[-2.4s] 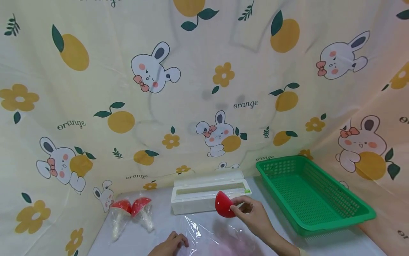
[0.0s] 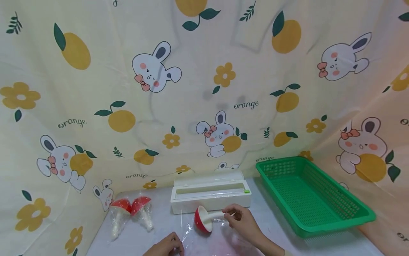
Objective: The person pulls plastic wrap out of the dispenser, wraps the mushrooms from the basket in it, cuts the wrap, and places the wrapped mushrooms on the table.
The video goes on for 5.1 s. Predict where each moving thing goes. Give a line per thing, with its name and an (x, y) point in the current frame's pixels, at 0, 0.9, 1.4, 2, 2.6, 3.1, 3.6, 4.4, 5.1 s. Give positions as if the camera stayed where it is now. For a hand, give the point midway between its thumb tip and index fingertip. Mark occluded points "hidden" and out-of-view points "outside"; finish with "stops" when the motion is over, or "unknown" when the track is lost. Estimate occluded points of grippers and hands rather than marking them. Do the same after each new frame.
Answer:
sheet of clear plastic wrap: (216, 236) (216, 236) (215, 228) (215, 218) (214, 218) (213, 217) (214, 217) (213, 216) (213, 213)
left hand: outside outside (184, 242) (185, 222) (190, 211) (193, 208) (195, 209) (203, 214) (203, 209)
right hand: (227, 213) (255, 243) (254, 228) (247, 211) (238, 205) (230, 205) (230, 210) (227, 213) (228, 209)

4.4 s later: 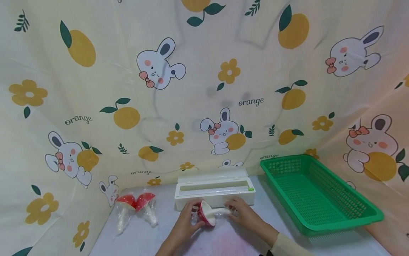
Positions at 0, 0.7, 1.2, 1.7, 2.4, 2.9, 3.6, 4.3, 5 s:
red and white toy mushroom: (209, 213) (209, 210) (208, 202) (208, 197) (207, 190) (207, 181) (206, 171) (206, 163) (205, 157)
sheet of clear plastic wrap: (217, 213) (217, 211) (218, 203) (218, 198) (217, 193) (217, 186) (217, 178) (217, 172) (216, 168)
left hand: (207, 212) (207, 206) (207, 203) (206, 196) (206, 191) (205, 181) (204, 171) (204, 163) (203, 158)
right hand: (230, 211) (232, 207) (232, 200) (228, 200) (230, 193) (230, 183) (231, 173) (231, 164) (231, 159)

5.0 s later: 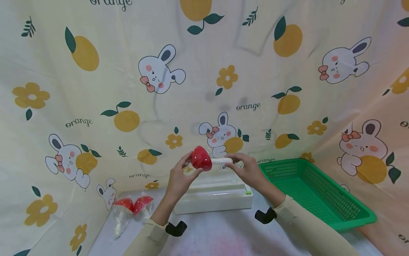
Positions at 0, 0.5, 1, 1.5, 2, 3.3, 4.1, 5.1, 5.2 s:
red and white toy mushroom: (204, 159) (203, 156) (204, 165) (205, 181) (204, 190) (203, 193) (204, 185) (202, 177) (203, 179)
sheet of clear plastic wrap: (215, 170) (214, 167) (215, 172) (214, 182) (213, 190) (213, 193) (212, 185) (211, 179) (211, 180)
left hand: (201, 160) (201, 157) (201, 165) (201, 178) (200, 185) (204, 194) (203, 187) (202, 180) (203, 182)
right hand: (229, 161) (229, 158) (229, 166) (226, 176) (225, 186) (228, 188) (227, 186) (227, 179) (227, 180)

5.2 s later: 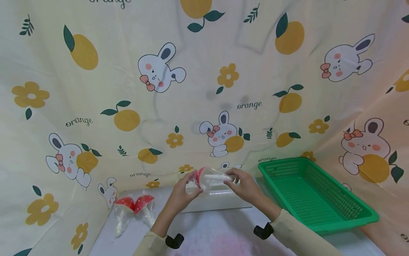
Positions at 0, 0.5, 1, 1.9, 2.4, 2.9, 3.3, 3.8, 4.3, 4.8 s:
red and white toy mushroom: (203, 178) (204, 191) (206, 205) (212, 214) (214, 214) (210, 213) stops
sheet of clear plastic wrap: (212, 179) (212, 192) (213, 205) (218, 213) (221, 214) stops
left hand: (203, 181) (204, 192) (206, 206) (212, 216) (213, 214) (216, 204) (223, 194) (227, 188) (242, 188) (249, 188)
right hand: (228, 179) (229, 192) (230, 209) (233, 220) (238, 215) (251, 201) (252, 193) (249, 189) stops

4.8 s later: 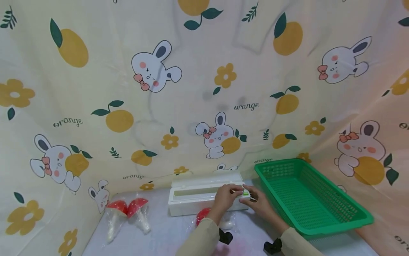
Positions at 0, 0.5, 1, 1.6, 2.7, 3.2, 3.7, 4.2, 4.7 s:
small green slide cutter: (246, 193) (247, 194) (246, 193) (242, 192) (209, 197) (186, 200) (172, 200) hidden hidden
left hand: (246, 190) (248, 193) (247, 193) (244, 193) (211, 197) (189, 200) (175, 201) (179, 199) (187, 203)

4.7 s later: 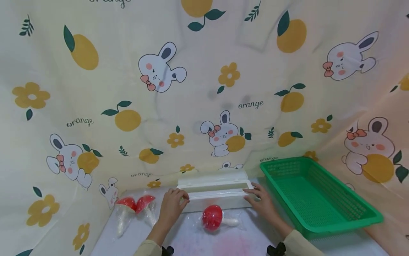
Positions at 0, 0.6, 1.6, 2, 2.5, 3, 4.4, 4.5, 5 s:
sheet of clear plastic wrap: (222, 219) (222, 219) (219, 218) (218, 219) (216, 219) (214, 217) stops
left hand: (193, 200) (196, 207) (203, 220) (206, 216) (206, 215) (203, 211) (204, 210) (204, 209) (203, 203)
right hand: (248, 194) (248, 204) (239, 225) (232, 219) (229, 225) (229, 218) (231, 214) stops

